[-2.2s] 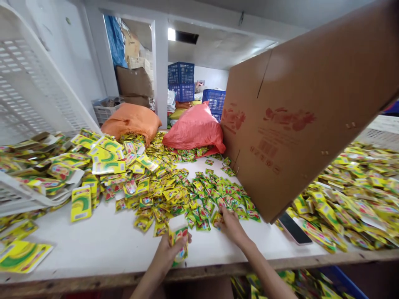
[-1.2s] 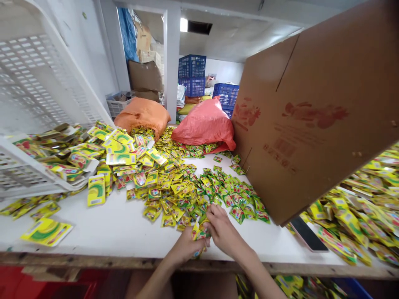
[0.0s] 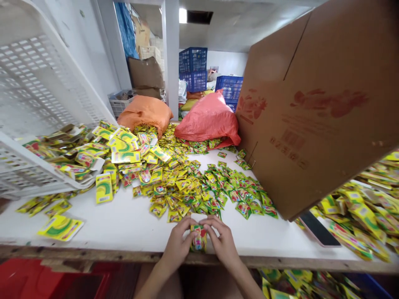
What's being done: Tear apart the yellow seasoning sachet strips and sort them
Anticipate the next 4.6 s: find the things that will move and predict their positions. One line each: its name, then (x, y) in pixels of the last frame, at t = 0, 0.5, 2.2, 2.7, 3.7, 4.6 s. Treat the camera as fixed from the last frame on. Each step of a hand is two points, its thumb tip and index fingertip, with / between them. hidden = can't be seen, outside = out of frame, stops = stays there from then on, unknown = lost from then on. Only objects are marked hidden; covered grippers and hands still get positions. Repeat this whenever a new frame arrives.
yellow-green seasoning box: (62, 228) (62, 228) hidden hidden (176, 217) (185, 242)
small bunch of seasoning sachets: hidden hidden (188, 221) (193, 227) (223, 206) (217, 236)
right hand: (206, 226)/(201, 223) (204, 233)/(200, 229) (196, 224)/(194, 226) (196, 222)/(199, 225) (225, 204)/(224, 196) (217, 231)/(213, 229)

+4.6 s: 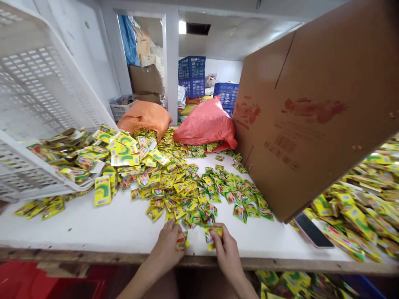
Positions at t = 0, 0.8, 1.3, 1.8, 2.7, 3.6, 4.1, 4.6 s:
yellow-green seasoning box: (181, 240) (189, 235) (190, 232) (195, 227) (194, 238) (194, 241) hidden hidden
yellow-green seasoning box: (102, 191) (102, 191) (102, 191) (102, 191) (102, 191) (102, 191) (101, 190) (112, 213)
small bunch of seasoning sachets: (213, 236) (201, 228) (197, 218) hidden hidden hidden hidden hidden
left hand: (181, 249)/(184, 236) (183, 240)/(187, 223) (189, 233)/(190, 220) (199, 230)/(189, 215) (194, 227)/(194, 222) (193, 226)/(197, 223) (118, 196)/(94, 193) (117, 214)/(116, 207)
right hand: (213, 232)/(209, 229) (198, 225)/(195, 225) (198, 219)/(197, 216) (198, 225)/(197, 220) (201, 222)/(199, 221) (200, 228)/(195, 225) unknown

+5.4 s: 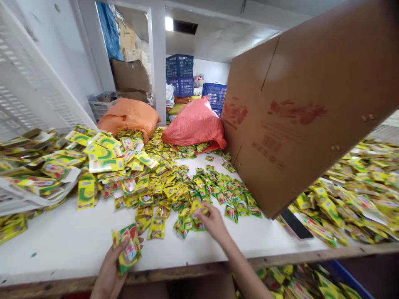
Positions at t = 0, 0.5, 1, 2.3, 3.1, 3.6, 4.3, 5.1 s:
yellow-green seasoning box: (127, 248) (147, 247) (189, 244) (189, 251) (188, 252) (187, 246) (187, 252) (187, 252)
small bunch of seasoning sachets: (198, 208) (233, 210) (229, 216) (190, 231) (188, 230) hidden hidden hidden
left hand: (134, 241)/(135, 231) (156, 239)/(157, 233) (198, 241)/(194, 235) (204, 243)/(201, 238) (199, 241)/(197, 226) (198, 243)/(191, 222) (183, 238)/(181, 224) (186, 238)/(190, 234)
right hand: (195, 213)/(196, 213) (233, 211)/(235, 213) (234, 218)/(231, 214) (199, 230)/(190, 227) (196, 225)/(192, 222) (190, 243)/(189, 244) (196, 233)/(193, 224) (195, 236)/(192, 235)

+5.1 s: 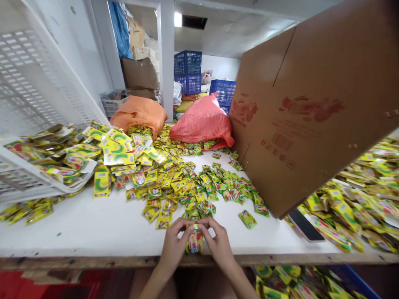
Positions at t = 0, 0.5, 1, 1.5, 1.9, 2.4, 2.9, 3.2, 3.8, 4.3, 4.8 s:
yellow-green seasoning box: (195, 238) (235, 250) hidden hidden hidden hidden hidden hidden hidden hidden hidden
yellow-green seasoning box: (102, 182) (102, 182) (99, 178) (151, 213) (144, 251) (130, 249) (128, 242) (138, 239) (145, 233) (148, 226) (150, 232)
small bunch of seasoning sachets: hidden hidden hidden hidden hidden (188, 220) (162, 219) (163, 221) (166, 229) (165, 226) (174, 224)
left hand: (193, 227)/(196, 224) (171, 226)/(173, 216) (114, 185)/(92, 180) (157, 220)/(152, 210) (141, 239)/(154, 238) (145, 234)/(146, 233) (142, 228)/(144, 226) (153, 227)/(155, 223) (158, 229)/(160, 228) (163, 235)/(162, 221) (167, 233)/(166, 228)
right hand: (202, 227)/(198, 225) (235, 239)/(231, 235) (206, 243)/(204, 240) (160, 226)/(160, 215) (169, 232)/(157, 230) (196, 220)/(186, 220) (165, 218)/(163, 216) (167, 213)/(163, 214) (165, 239)/(166, 225) (164, 234)/(162, 223) (173, 230)/(173, 222)

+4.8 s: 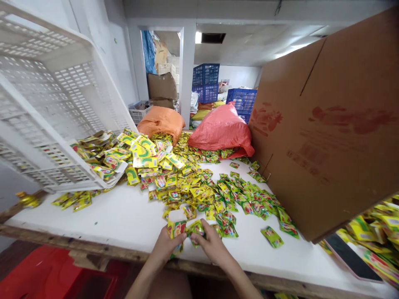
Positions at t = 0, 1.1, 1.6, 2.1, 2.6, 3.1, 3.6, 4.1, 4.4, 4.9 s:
yellow-green seasoning box: (177, 230) (200, 247) (199, 240) (197, 243) (197, 242) (197, 243) (248, 253) hidden hidden hidden
yellow-green seasoning box: hidden hidden hidden hidden hidden hidden hidden hidden (163, 186) (158, 220)
yellow seasoning sachets: hidden hidden hidden hidden hidden hidden hidden hidden (188, 211) (186, 222)
left hand: (189, 235)/(187, 231) (215, 241)/(214, 227) (203, 235)/(196, 217) (196, 230)/(195, 225) (197, 228)/(199, 227) (196, 229)/(199, 229) (175, 203)/(174, 193) (179, 181)/(168, 175) (165, 187)/(163, 182) (165, 215)/(166, 209)
right hand: (194, 233)/(193, 226) (201, 235)/(201, 239) (207, 232)/(208, 223) (206, 226)/(202, 222) (204, 229)/(200, 229) (204, 229)/(201, 231) (251, 248)/(247, 243) (219, 243)/(216, 242) (189, 219)/(189, 223) (186, 226)/(187, 218)

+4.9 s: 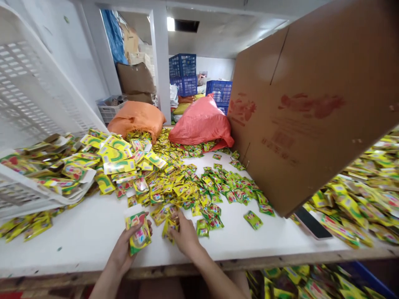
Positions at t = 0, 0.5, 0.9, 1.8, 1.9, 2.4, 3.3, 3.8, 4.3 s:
yellow-green seasoning box: (138, 232) (161, 238) (155, 242) (160, 245) (162, 245) (185, 254) (183, 243) (182, 251) (181, 241)
yellow seasoning sachets: (170, 227) (183, 247) (198, 235) (206, 252) (206, 252) (202, 227) (200, 224) (202, 220) (200, 228)
left hand: (145, 224)/(147, 217) (170, 232)/(170, 230) (166, 234)/(164, 231) (170, 236)/(169, 233) (173, 236)/(172, 231) (196, 251)/(198, 241) (194, 240)/(195, 229) (194, 243)/(194, 236) (194, 245)/(192, 229)
right hand: (171, 231)/(171, 222) (190, 239)/(188, 234) (206, 228)/(197, 221) (210, 255)/(205, 248) (212, 254)/(207, 251) (202, 232)/(201, 223) (200, 225)/(200, 221) (201, 227)/(203, 226) (201, 231)/(200, 223)

